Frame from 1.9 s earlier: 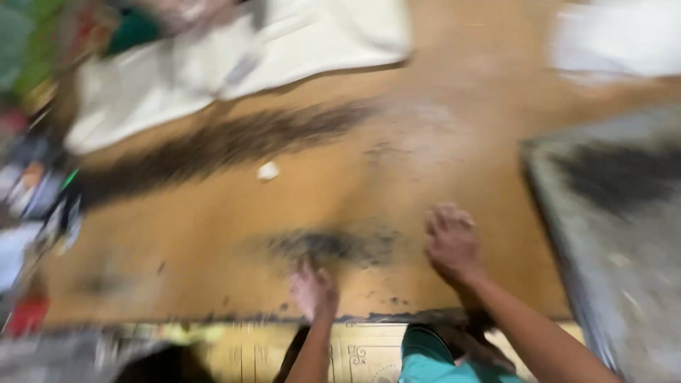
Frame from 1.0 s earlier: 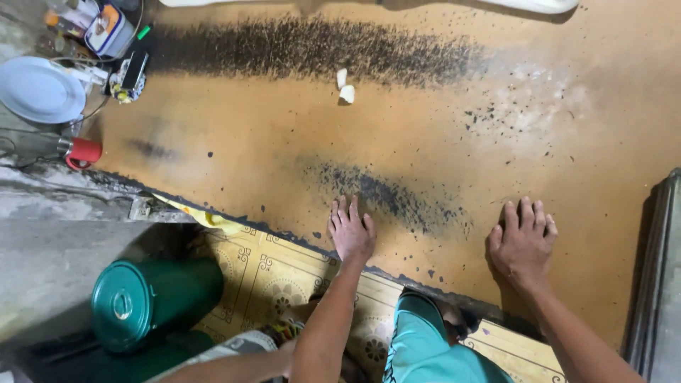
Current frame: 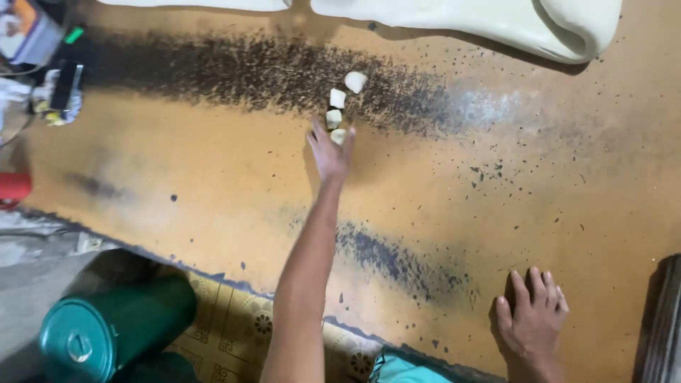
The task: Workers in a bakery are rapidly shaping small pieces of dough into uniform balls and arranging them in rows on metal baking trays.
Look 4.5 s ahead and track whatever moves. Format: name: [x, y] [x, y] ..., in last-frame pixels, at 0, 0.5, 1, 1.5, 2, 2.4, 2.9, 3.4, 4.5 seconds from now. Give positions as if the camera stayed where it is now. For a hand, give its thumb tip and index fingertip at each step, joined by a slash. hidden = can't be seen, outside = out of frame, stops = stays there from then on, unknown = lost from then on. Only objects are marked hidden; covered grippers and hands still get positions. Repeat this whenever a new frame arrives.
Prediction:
small dough piece: [338, 136] [452, 300] hidden hidden hidden hidden hidden hidden [505, 247]
small dough piece: hidden hidden hidden hidden hidden hidden hidden [364, 112] [348, 95]
left hand: [354, 134]/[318, 121] [461, 313]/[467, 283] [467, 286]/[450, 263] [455, 285]/[446, 262] [473, 268]/[465, 247] [480, 251]/[470, 234] [490, 244]/[481, 226] [481, 262]/[478, 256] [354, 102]/[349, 79]
right hand: [501, 300]/[516, 273] [482, 289]/[482, 277] [565, 330]/[566, 316] [561, 324]/[561, 337] [574, 295]/[576, 293] [579, 271]/[586, 268] [570, 263]/[571, 259] [569, 282]/[571, 276] [565, 274]/[576, 257]

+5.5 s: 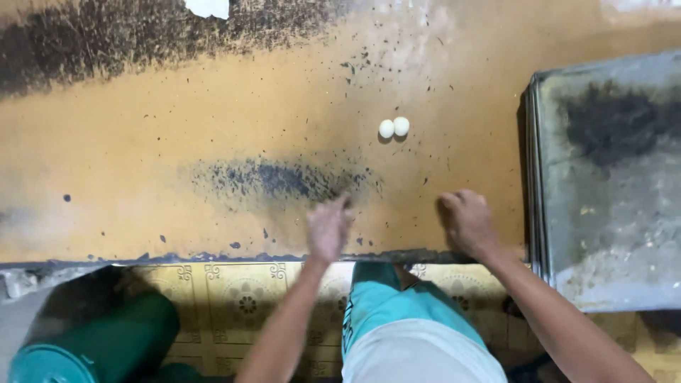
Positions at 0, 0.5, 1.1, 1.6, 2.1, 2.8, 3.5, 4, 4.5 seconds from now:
small dough piece: hidden hidden hidden [336, 163] [379, 147] stops
small dough piece: hidden hidden hidden [461, 164] [407, 140] stops
small dough piece: hidden hidden hidden hidden hidden [305, 94] [335, 224] hidden hidden
small dough piece: hidden hidden hidden hidden hidden [326, 117] [352, 156] stops
left hand: [351, 206]/[347, 189] [358, 153]/[347, 140] [354, 141]/[346, 134] [347, 170]/[346, 154] [344, 125]/[340, 115] [313, 111]/[306, 108] [344, 220]/[334, 213] [335, 183]/[327, 165] [331, 145]/[315, 139]
right hand: [444, 205]/[442, 206] [453, 148]/[456, 143] [458, 141]/[459, 146] [459, 165]/[458, 155] [434, 148]/[441, 130] [397, 141]/[400, 144] [457, 221]/[457, 216] [449, 182]/[445, 175] [442, 142]/[439, 142]

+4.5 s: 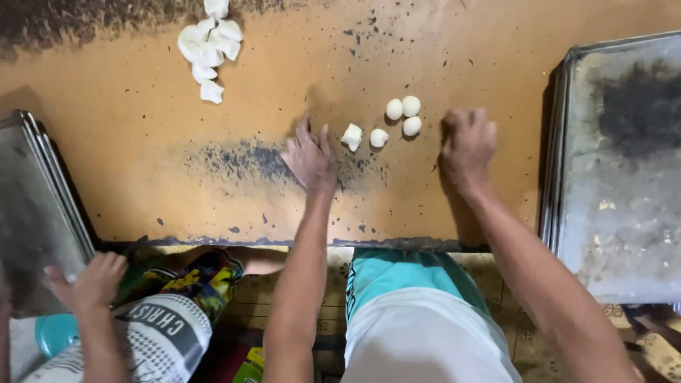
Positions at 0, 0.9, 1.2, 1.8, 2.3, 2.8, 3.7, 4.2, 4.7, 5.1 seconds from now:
small dough piece: [379, 137] [379, 137] [379, 137] [398, 125] stops
small dough piece: hidden hidden [364, 174] [400, 167] [397, 163] [399, 144] stops
small dough piece: hidden hidden [456, 168] [438, 159] [417, 146] stops
small dough piece: [212, 93] [212, 93] [212, 93] [212, 93] [212, 93] [212, 93] [326, 238] hidden hidden hidden
left hand: [329, 128]/[311, 118] [330, 146]/[329, 137] [366, 180]/[359, 166] [404, 133]/[399, 117] [402, 166]/[398, 155] [373, 140]/[358, 126] [322, 227]/[317, 205] [351, 192]/[344, 172] [358, 153]/[341, 140] [361, 134]/[344, 121]
right hand: [452, 129]/[449, 130] [452, 136]/[450, 133] [458, 169]/[457, 160] [442, 158]/[441, 146] [419, 146]/[424, 135] [440, 151]/[448, 134] [458, 228]/[456, 215] [477, 206]/[472, 188] [474, 161]/[470, 154] [466, 139]/[464, 138]

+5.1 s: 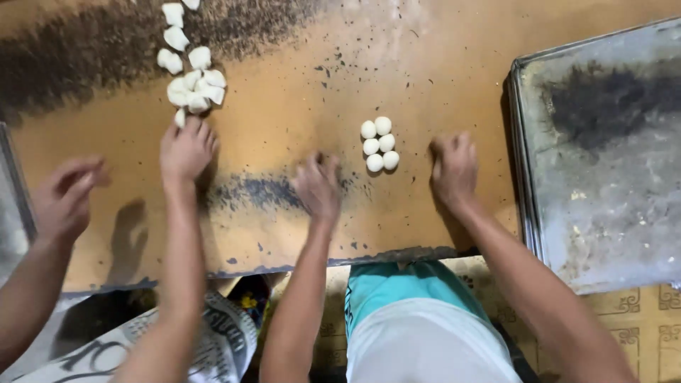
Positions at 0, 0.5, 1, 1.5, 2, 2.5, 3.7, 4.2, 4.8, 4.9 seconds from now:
small dough piece: hidden hidden [448, 187] [399, 179] stops
small dough piece: hidden hidden [319, 195] [383, 183] stops
small dough piece: hidden hidden hidden hidden [282, 164] hidden hidden hidden [328, 198] [366, 212]
small dough piece: hidden hidden hidden hidden [291, 166] hidden hidden hidden [452, 190] [423, 205]
left hand: [339, 161]/[322, 151] [330, 170]/[320, 161] [328, 200]/[326, 186] [297, 157]/[300, 162] [243, 187]/[235, 187] [325, 222]/[321, 204] [334, 152]/[318, 141] [340, 162]/[330, 152] [334, 203]/[330, 188] [370, 215]/[357, 196]
right hand: [435, 155]/[432, 155] [442, 157]/[445, 159] [445, 189]/[444, 179] [422, 185]/[428, 167] [401, 191]/[404, 176] [451, 219]/[453, 210] [440, 148]/[439, 152] [438, 127]/[435, 133] [449, 191]/[450, 183] [424, 207]/[425, 195]

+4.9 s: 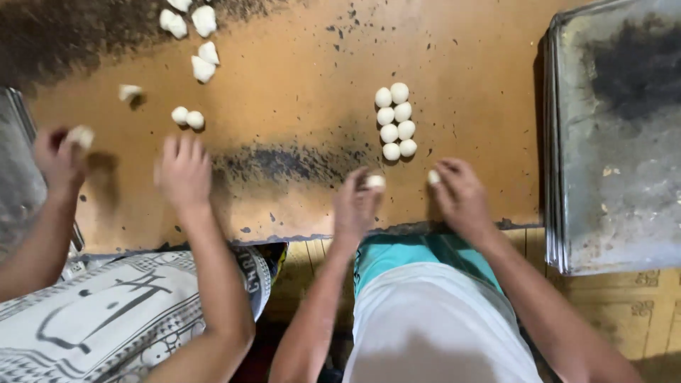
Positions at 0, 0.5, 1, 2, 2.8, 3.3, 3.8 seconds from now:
small dough piece: [375, 183] [399, 168] stops
small dough piece: [434, 177] [415, 163] stops
small dough piece: hidden [194, 70] [354, 164] hidden hidden hidden [351, 181]
small dough piece: hidden [199, 55] [368, 174] hidden hidden hidden [468, 174]
left hand: [378, 187]/[365, 167] [272, 123]/[250, 124] [261, 189]/[252, 180] [362, 171]/[341, 154] [344, 139]/[332, 129] [336, 93]/[325, 82] [346, 169]/[351, 171]
right hand: [434, 179]/[436, 167] [442, 158]/[447, 141] [381, 185]/[383, 170] [461, 168]/[459, 166] [460, 111]/[462, 115] [464, 87]/[464, 88] [463, 177]/[465, 169]

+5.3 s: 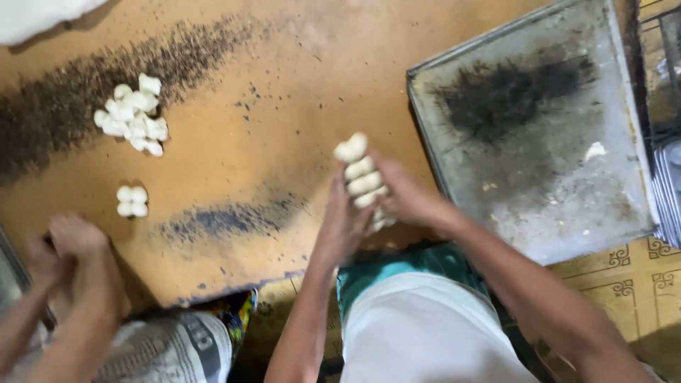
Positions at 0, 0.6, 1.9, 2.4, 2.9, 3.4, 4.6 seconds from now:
small dough piece: [344, 152] [424, 87] stops
small dough piece: [358, 144] [441, 82] stops
small dough piece: [352, 171] [430, 106] stops
small dough piece: [366, 165] [448, 101] stops
small dough piece: [358, 187] [436, 123] stops
small dough piece: [372, 181] [454, 118] stops
small dough piece: [378, 194] [459, 134] stops
small dough piece: [363, 201] [441, 140] stops
small dough piece: [373, 215] [448, 155] stops
small dough piece: [375, 227] [447, 171] stops
small dough piece: [388, 220] [465, 168] stops
left hand: [377, 206]/[343, 153] [423, 162]/[388, 123] [278, 236]/[269, 220] [286, 204]/[268, 191] [298, 206]/[277, 192] [276, 187]/[265, 175] [298, 187]/[281, 159]
right hand: [364, 193]/[355, 147] [477, 136]/[484, 90] [368, 224]/[369, 219] [350, 194]/[350, 192] [342, 196]/[342, 195] [334, 162]/[341, 169] [306, 171]/[305, 159]

